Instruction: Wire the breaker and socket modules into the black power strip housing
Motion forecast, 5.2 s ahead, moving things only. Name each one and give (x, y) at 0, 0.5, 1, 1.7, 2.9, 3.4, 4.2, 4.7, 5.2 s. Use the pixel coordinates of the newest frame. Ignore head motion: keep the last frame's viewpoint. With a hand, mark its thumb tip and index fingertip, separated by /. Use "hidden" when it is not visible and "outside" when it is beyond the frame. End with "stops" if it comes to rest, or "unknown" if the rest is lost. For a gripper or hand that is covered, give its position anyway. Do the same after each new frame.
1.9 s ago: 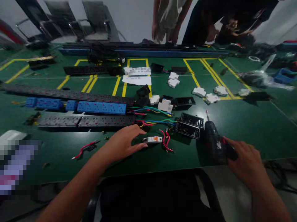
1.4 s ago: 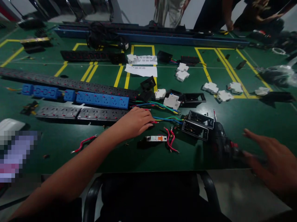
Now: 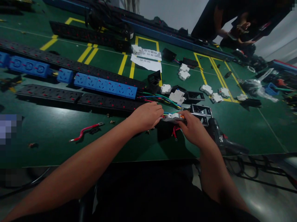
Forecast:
black cordless drill: (220, 138) (220, 138) (220, 138) (220, 148) (258, 166) (223, 124) (202, 95) (206, 99) (209, 98)
left hand: (162, 117)/(161, 117) (167, 120)/(168, 113) (167, 120)/(166, 117) (167, 123)/(166, 119) (167, 123)/(165, 118) (167, 123)/(166, 119) (167, 123)/(163, 119) stops
right hand: (179, 120)/(176, 116) (176, 121)/(172, 114) (234, 142)/(232, 133) (233, 155)/(234, 146) (239, 177)/(229, 152) (216, 144)/(221, 134) (198, 117)/(204, 114) (198, 125)/(209, 119) (200, 124)/(210, 119)

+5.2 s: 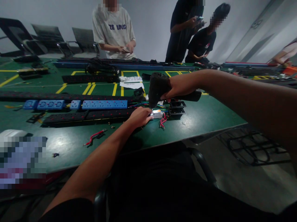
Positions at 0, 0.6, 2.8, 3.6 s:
left hand: (153, 117)/(150, 116) (152, 117)/(151, 116) (160, 115)/(150, 115) (159, 116)/(150, 114)

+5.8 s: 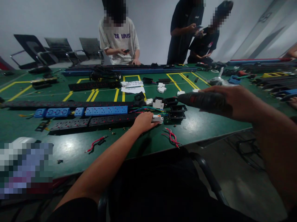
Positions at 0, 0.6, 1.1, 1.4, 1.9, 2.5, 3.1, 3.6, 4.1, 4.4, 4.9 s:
black cordless drill: (208, 101) (198, 126) stops
short red wire: (172, 136) (172, 136) (172, 136) (168, 131) (167, 128) (165, 122) stops
left hand: (159, 122)/(152, 119) (158, 121)/(153, 119) (156, 121)/(151, 119) (155, 122)/(150, 121) (155, 122)/(150, 121) (156, 122)/(150, 121) (156, 122)/(150, 121) (156, 122)/(150, 121) (157, 122)/(156, 118) (160, 123)/(159, 121) (162, 124)/(162, 123)
right hand: (206, 109)/(203, 99) (207, 129)/(200, 117) (190, 129)/(186, 119) (169, 133)/(170, 131) (167, 127)/(168, 126) (166, 123)/(166, 124) (166, 123)/(165, 125) (166, 121)/(165, 124) (166, 122)/(165, 123) (167, 123)/(165, 125) (170, 123)/(167, 123)

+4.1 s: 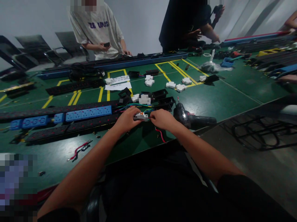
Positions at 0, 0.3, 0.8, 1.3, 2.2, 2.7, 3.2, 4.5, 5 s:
black cordless drill: (186, 117) (186, 117) (186, 117) (184, 119) (164, 99) (149, 90) hidden (140, 91) (142, 90)
short red wire: (152, 118) (152, 118) (152, 118) (159, 126) stops
left hand: (142, 119)/(140, 115) (146, 120)/(145, 117) (149, 120)/(148, 120) stops
right hand: (152, 118)/(152, 119) (153, 119)/(152, 121) (155, 119)/(153, 119) (193, 124)/(187, 112) (164, 111)/(165, 103) (149, 81)/(166, 92) unknown

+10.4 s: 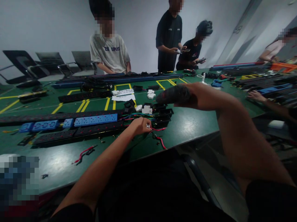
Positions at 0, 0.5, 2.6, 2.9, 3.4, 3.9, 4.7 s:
black cordless drill: (176, 96) (192, 129) (157, 109) (155, 108) (155, 111) (154, 105) (152, 106)
right hand: (177, 106)/(170, 96) (196, 133)/(192, 122) (158, 121)/(157, 118) (156, 123)/(159, 118) (158, 121)/(156, 120) (157, 115)/(161, 114) (156, 118)/(160, 116)

